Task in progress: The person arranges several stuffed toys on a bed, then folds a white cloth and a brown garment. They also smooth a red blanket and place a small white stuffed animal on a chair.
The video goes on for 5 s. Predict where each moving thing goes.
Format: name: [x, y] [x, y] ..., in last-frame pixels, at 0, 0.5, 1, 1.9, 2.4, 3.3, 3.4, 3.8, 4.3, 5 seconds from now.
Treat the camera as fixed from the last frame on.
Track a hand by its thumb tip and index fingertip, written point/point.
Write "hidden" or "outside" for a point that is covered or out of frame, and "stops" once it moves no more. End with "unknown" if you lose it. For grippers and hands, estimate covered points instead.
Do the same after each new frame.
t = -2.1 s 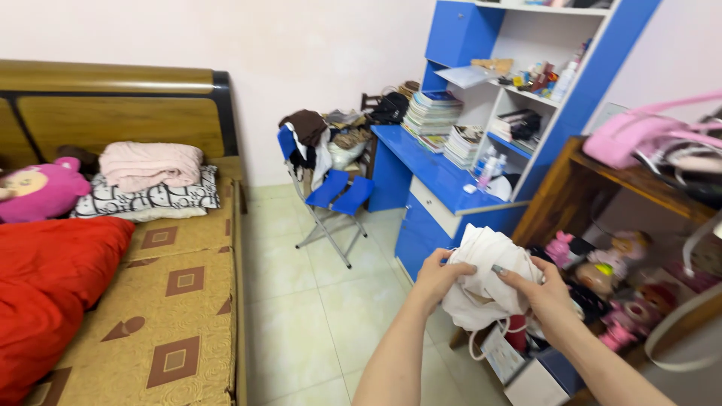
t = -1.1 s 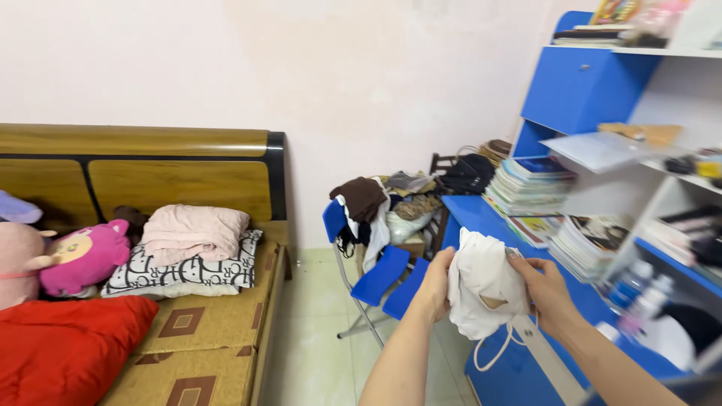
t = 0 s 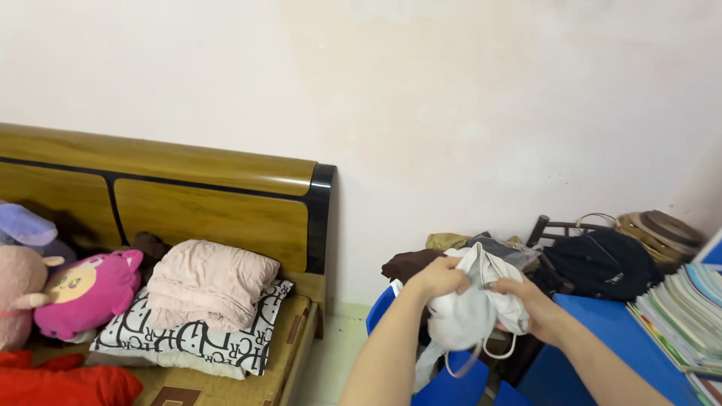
white strappy garment: [476, 299] [413, 221] [406, 238] [402, 259] [378, 235] hidden hidden hidden hidden hidden
red blanket: [62, 383] [62, 383] [62, 383] [62, 383] [62, 383] [62, 383] [62, 383] [62, 383] [62, 383] outside
left hand: [458, 289]/[461, 282] [396, 236]/[402, 221] [389, 250]/[390, 242] [384, 273]/[379, 258] [283, 274]/[266, 259] [74, 344]/[33, 351] [57, 349]/[11, 364] [46, 360]/outside [65, 382]/[19, 391] [75, 393]/[22, 403]
right hand: [491, 290]/[489, 286] [418, 240]/[439, 218] [411, 263]/[413, 234] [391, 252]/[408, 243] [288, 250]/[297, 231] [101, 309]/[117, 288] [83, 321]/[98, 297] [55, 347]/[68, 325] [47, 376]/[59, 357] [47, 372]/[56, 383]

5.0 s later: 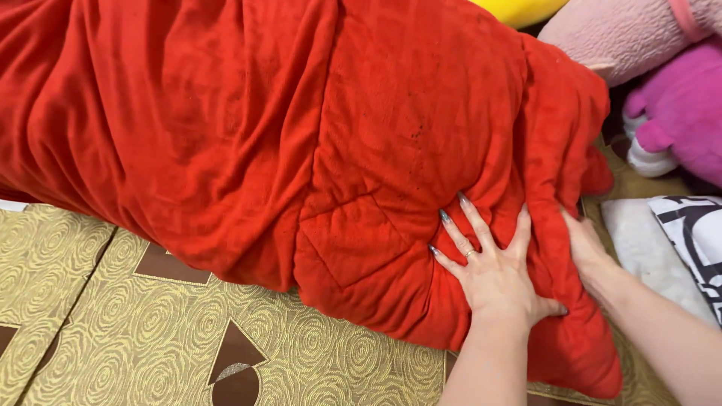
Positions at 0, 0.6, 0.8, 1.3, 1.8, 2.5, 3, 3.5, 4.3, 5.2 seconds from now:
red blanket: [299, 147] [298, 150] [273, 154] [285, 168] [251, 162] [272, 178] [333, 194] [267, 246] [265, 158] [57, 86]
left hand: [570, 316]/[522, 207] [550, 329]/[524, 222] [532, 352]/[500, 258] [540, 365]/[530, 275] [525, 347]/[527, 231] [405, 311]/[269, 263] [291, 364]/[221, 348] [334, 373]/[286, 335] [378, 278]/[356, 234] outside/[96, 366]
right hand: [576, 195]/[546, 211] [539, 217]/[524, 225] [522, 264]/[506, 266] [563, 366]/[531, 363] [661, 281]/outside [421, 261]/[473, 150] outside/[296, 331] [353, 400]/[285, 378] [441, 275]/[366, 268] [265, 342]/[282, 289]

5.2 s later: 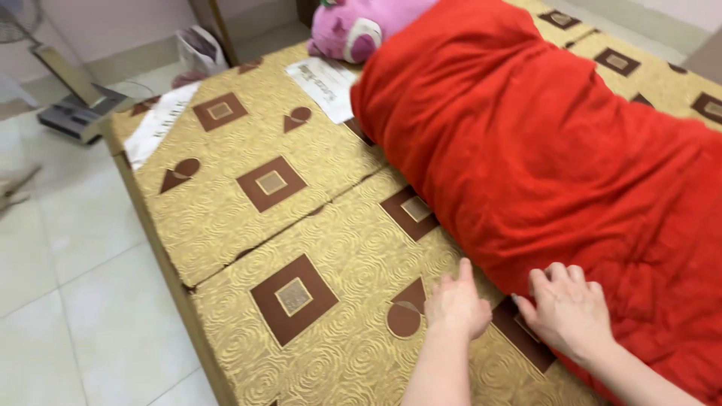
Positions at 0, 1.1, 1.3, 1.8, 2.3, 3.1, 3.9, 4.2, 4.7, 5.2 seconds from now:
red blanket: [553, 169] [590, 180] stops
small white stuffed animal: [14, 186] [14, 186] [14, 186] [14, 186] [14, 186] [14, 186] [14, 186] [14, 186] [20, 166] [13, 155]
left hand: [483, 301]/[463, 259] [192, 218]/[183, 185] [143, 199]/[137, 172] [59, 152]/[64, 145] [20, 141]/[19, 138] outside outside outside outside outside
right hand: [514, 303]/[540, 288] [235, 201]/[243, 157] [180, 179]/[193, 139] [132, 138]/[115, 106] [45, 132]/[21, 106] outside outside outside outside outside

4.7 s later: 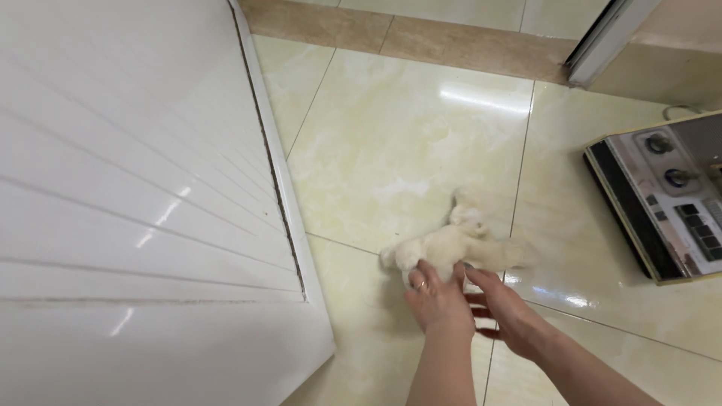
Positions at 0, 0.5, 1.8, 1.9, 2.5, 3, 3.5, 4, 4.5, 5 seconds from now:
small white stuffed animal: [449, 248] [466, 239] hidden hidden hidden hidden hidden hidden hidden hidden
left hand: [460, 308]/[458, 269] [464, 266]/[468, 264] unknown
right hand: [465, 265]/[459, 275] [492, 240]/[498, 254] unknown

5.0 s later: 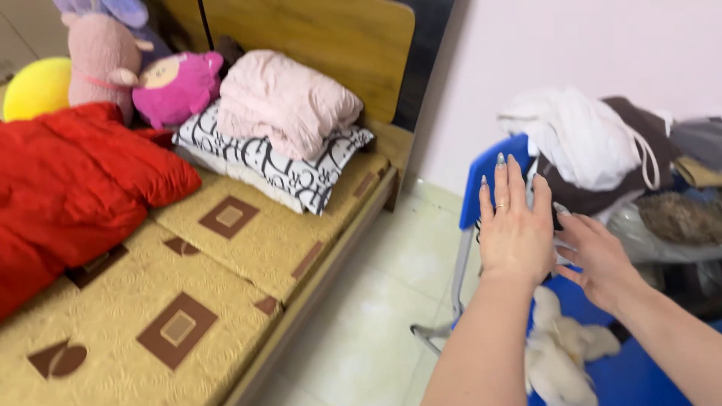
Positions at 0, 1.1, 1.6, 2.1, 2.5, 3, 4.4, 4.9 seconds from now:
white strappy garment: [578, 135] [578, 135] [578, 135] [578, 135] [634, 154] [606, 149] [594, 186] [673, 155]
blue folding chair: [570, 327] [568, 272] [600, 290] [643, 305] [710, 306] stops
left hand: [539, 237]/[536, 180] [510, 187]/[500, 169] [579, 228]/[548, 201] [639, 233]/[577, 218] [716, 212]/[640, 146] [714, 151]/[712, 110] [654, 136]/[641, 135] outside
right hand: [561, 215]/[559, 216] [497, 140]/[511, 151] [556, 184]/[578, 183] [575, 198]/[575, 214] [704, 175]/[696, 205] outside [658, 174]/[665, 174] outside

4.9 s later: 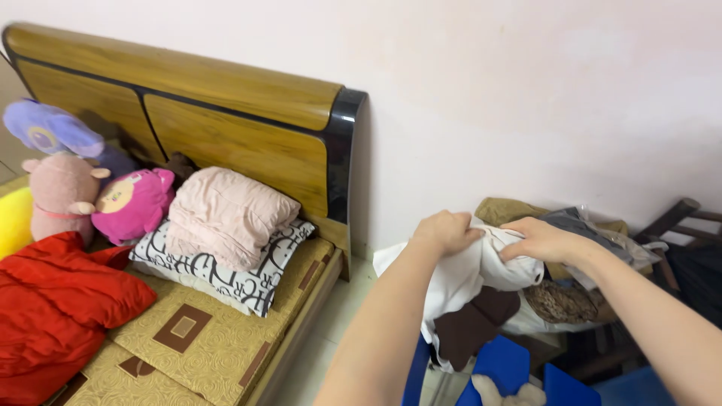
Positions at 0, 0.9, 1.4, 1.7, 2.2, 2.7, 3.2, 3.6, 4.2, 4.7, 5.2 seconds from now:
white strappy garment: [465, 268] [473, 236] [457, 220] [460, 182] [430, 159] [324, 145] [257, 160] [232, 153] [214, 175] [231, 160] [231, 160]
left hand: [481, 231]/[464, 231] [468, 195]/[469, 186] [461, 166]/[436, 149] [458, 161]/[425, 157] [423, 152]/[392, 149] [285, 131]/[277, 140] [216, 145]/[212, 159] [206, 145]/[199, 157] [224, 142]/[221, 154] [290, 143]/[293, 141] [388, 205]/[392, 201]
right hand: [496, 256]/[493, 241] [474, 243]/[463, 196] [460, 194]/[455, 183] [470, 164]/[466, 150] [422, 138]/[431, 129] [311, 136]/[323, 130] [235, 141]/[253, 134] [211, 127]/[218, 117] [218, 128]/[229, 126] [271, 124]/[288, 123] [399, 192]/[411, 193]

